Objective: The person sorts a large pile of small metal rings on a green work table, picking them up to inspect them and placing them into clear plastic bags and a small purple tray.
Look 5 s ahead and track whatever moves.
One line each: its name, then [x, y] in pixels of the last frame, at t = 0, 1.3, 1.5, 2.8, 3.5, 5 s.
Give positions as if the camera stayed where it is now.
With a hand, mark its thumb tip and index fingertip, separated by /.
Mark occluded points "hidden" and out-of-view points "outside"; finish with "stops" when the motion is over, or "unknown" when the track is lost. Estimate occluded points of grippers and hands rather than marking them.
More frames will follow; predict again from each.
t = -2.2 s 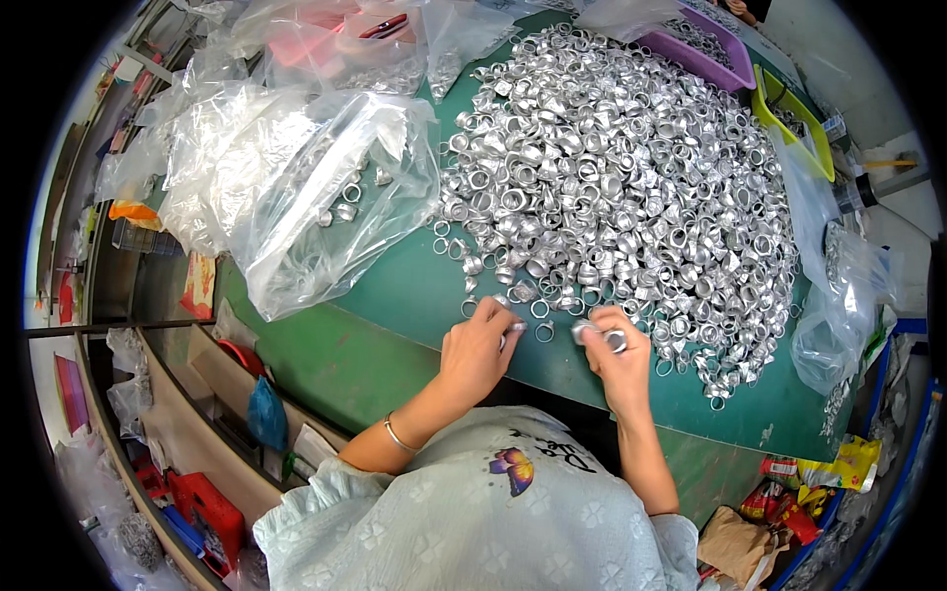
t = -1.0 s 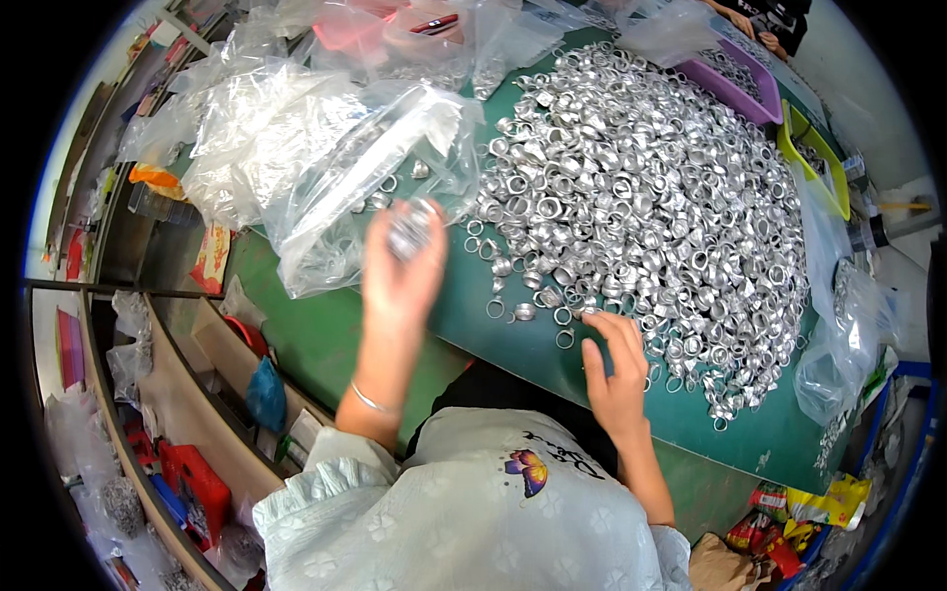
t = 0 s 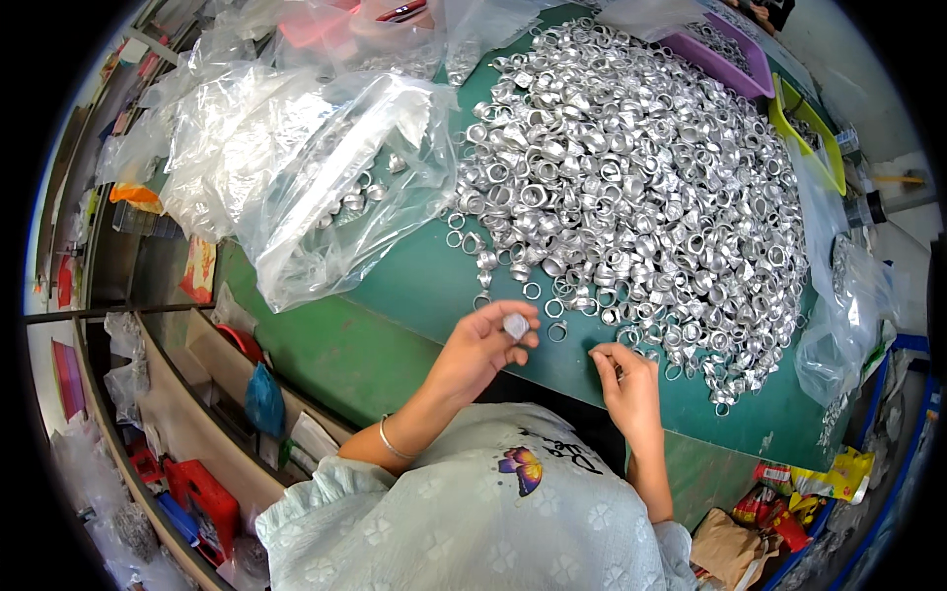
handful of silver rings: hidden hidden [601, 327] hidden hidden [736, 359]
left hand: [520, 335]/[532, 314] [549, 333]/[550, 314] [548, 341]/[549, 319] [564, 330]/[572, 322] [564, 318]/[571, 307] [664, 304]/[675, 287]
right hand: [604, 352]/[605, 350] [585, 334]/[593, 315] [596, 338]/[606, 317] [623, 320]/[627, 315] [652, 348]/[652, 345] [747, 356]/[741, 350]

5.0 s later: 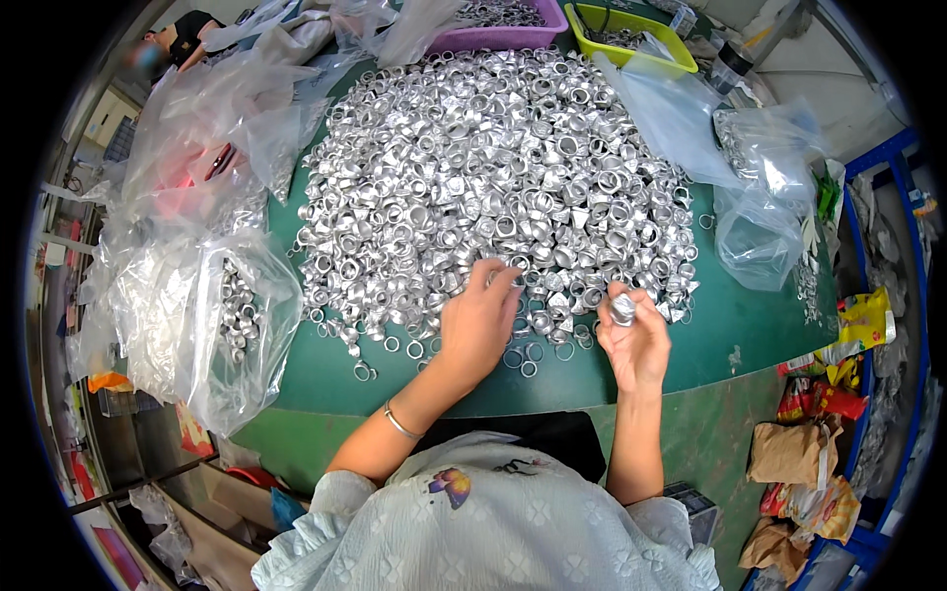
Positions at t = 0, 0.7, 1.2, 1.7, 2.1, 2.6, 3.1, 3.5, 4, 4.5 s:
handful of silver rings: hidden hidden [526, 306] [525, 292] [523, 281] [522, 267] hidden hidden hidden hidden
handful of silver rings: [623, 307] [626, 281] [639, 292] [653, 304] [643, 306] [631, 308] [644, 287] [653, 272] [656, 245] hidden
left hand: [518, 294]/[519, 275] [566, 273]/[551, 249] [527, 277]/[552, 293] [529, 265]/[539, 248] [537, 218]/[534, 209] [525, 274]/[527, 251] [497, 222]/[507, 201] [480, 203]/[487, 190] [545, 193]/[547, 164] [548, 179]/[551, 166]
right hand: [633, 297]/[623, 295] [619, 270]/[634, 248] [615, 273]/[614, 256] [667, 282]/[664, 258] [611, 261]/[619, 250] [642, 271]/[627, 265] [620, 235]/[637, 211] [656, 242]/[645, 234] [629, 239]/[639, 223] [606, 216]/[613, 198]

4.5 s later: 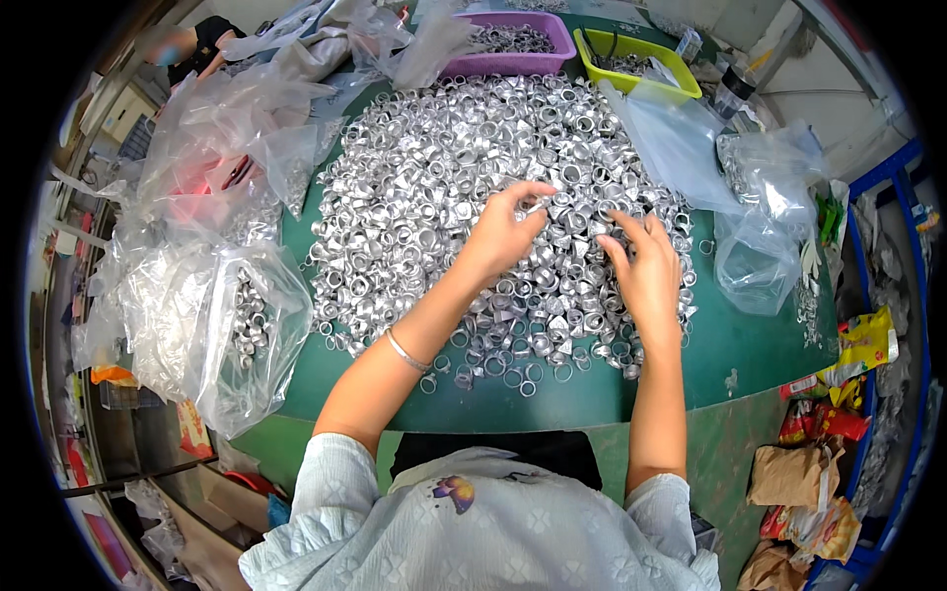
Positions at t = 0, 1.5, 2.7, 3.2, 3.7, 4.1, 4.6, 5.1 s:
handful of silver rings: hidden hidden hidden [575, 296] [621, 296] [650, 246] [628, 268] [613, 295]
left hand: [550, 206]/[553, 193] [340, 338]/[355, 327] [529, 276]/[540, 260] [506, 318]/[521, 319] [519, 311]/[531, 318] [573, 237]/[566, 214] [546, 245]/[550, 225] [544, 280]/[547, 255]
right hand: [605, 242]/[613, 225] [402, 393]/[408, 347] [568, 285]/[579, 277] [566, 305]/[575, 300] [596, 291]/[596, 275] [644, 246]/[644, 238] [621, 267]/[631, 259] [622, 282]/[607, 263]

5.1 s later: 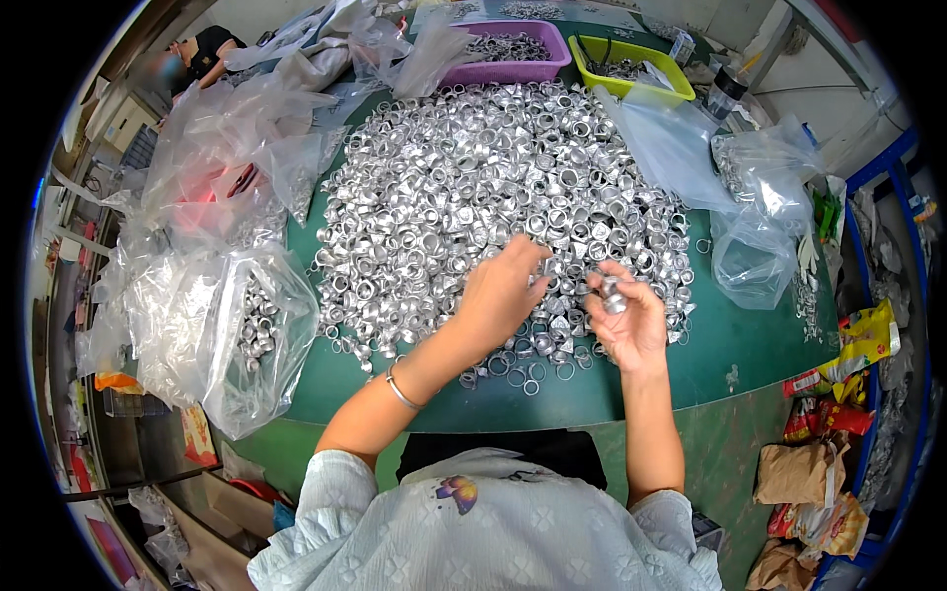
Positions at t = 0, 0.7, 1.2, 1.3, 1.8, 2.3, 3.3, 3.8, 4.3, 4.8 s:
handful of silver rings: [611, 294] [606, 311] [679, 257] [673, 274] [574, 352] [283, 358] hidden hidden hidden hidden
handful of silver rings: hidden [501, 302] [539, 318] [548, 326] [574, 352] [283, 358] hidden hidden hidden hidden
handful of silver rings: hidden hidden hidden hidden hidden hidden hidden [681, 270] [690, 260] [698, 250]
left hand: [544, 281]/[547, 257] [504, 275]/[523, 279] [542, 282]/[567, 286] [555, 289]/[581, 294] [566, 320]/[594, 322] [267, 340]/[272, 331] [519, 322]/[529, 292] [607, 223]/[612, 210] [607, 228]/[615, 199] [592, 192]/[606, 205]
right hand: [619, 281]/[604, 263] [587, 295]/[592, 293] [657, 247]/[656, 245] [685, 251]/[664, 249] [558, 352]/[576, 329] [618, 326]/[632, 307] [603, 351]/[605, 335] [679, 274]/[685, 259] [651, 250]/[669, 249] [673, 236]/[678, 235]

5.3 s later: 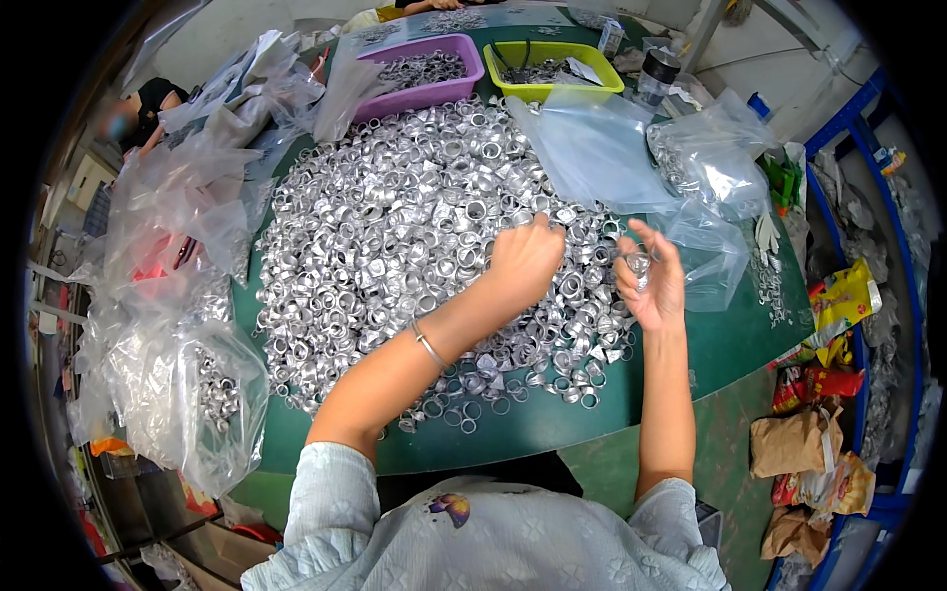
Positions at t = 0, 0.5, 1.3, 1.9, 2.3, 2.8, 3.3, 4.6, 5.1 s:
handful of silver rings: [513, 249] [528, 247] [525, 351] [535, 405] [538, 421] [537, 422] [395, 417] hidden hidden
handful of silver rings: [639, 267] hidden hidden [668, 322] [635, 354] [585, 396] [395, 417] hidden hidden
left hand: [559, 260]/[553, 242] [539, 218]/[531, 234] [546, 321]/[561, 316] [562, 381]/[573, 362] [570, 390]/[580, 392] [538, 377]/[572, 389] [367, 395]/[380, 385] [463, 392]/[466, 381] [458, 391]/[465, 379]
right hand: [655, 234]/[636, 236] [583, 254]/[591, 251] [620, 239]/[617, 229] [685, 303]/[672, 286] [638, 325]/[642, 308] [564, 403]/[570, 393] [489, 433]/[493, 405] [566, 392]/[570, 376] [586, 400]/[601, 376]

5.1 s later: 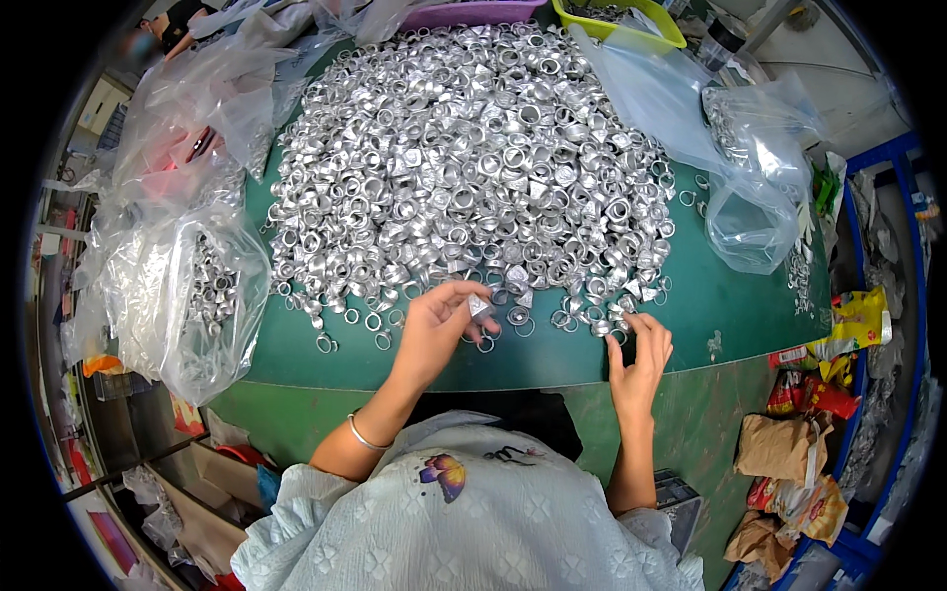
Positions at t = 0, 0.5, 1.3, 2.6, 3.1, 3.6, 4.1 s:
handful of silver rings: [479, 307] [513, 349] [536, 349] hidden hidden hidden hidden
handful of silver rings: [621, 325] [655, 322] [603, 359] [634, 291] [689, 299] [668, 275] [668, 271]
left hand: [478, 305]/[488, 293] [524, 328]/[546, 325] [544, 325]/[569, 321] [540, 324]/[558, 301] [555, 287]/[570, 265] [608, 258]/[622, 237] [608, 264]/[626, 248]
right hand: [608, 339]/[629, 315] [654, 328]/[656, 318] [595, 356]/[592, 344] [630, 294]/[641, 292] [691, 274]/[685, 269] [658, 273]/[661, 269] [655, 263]/[665, 263]

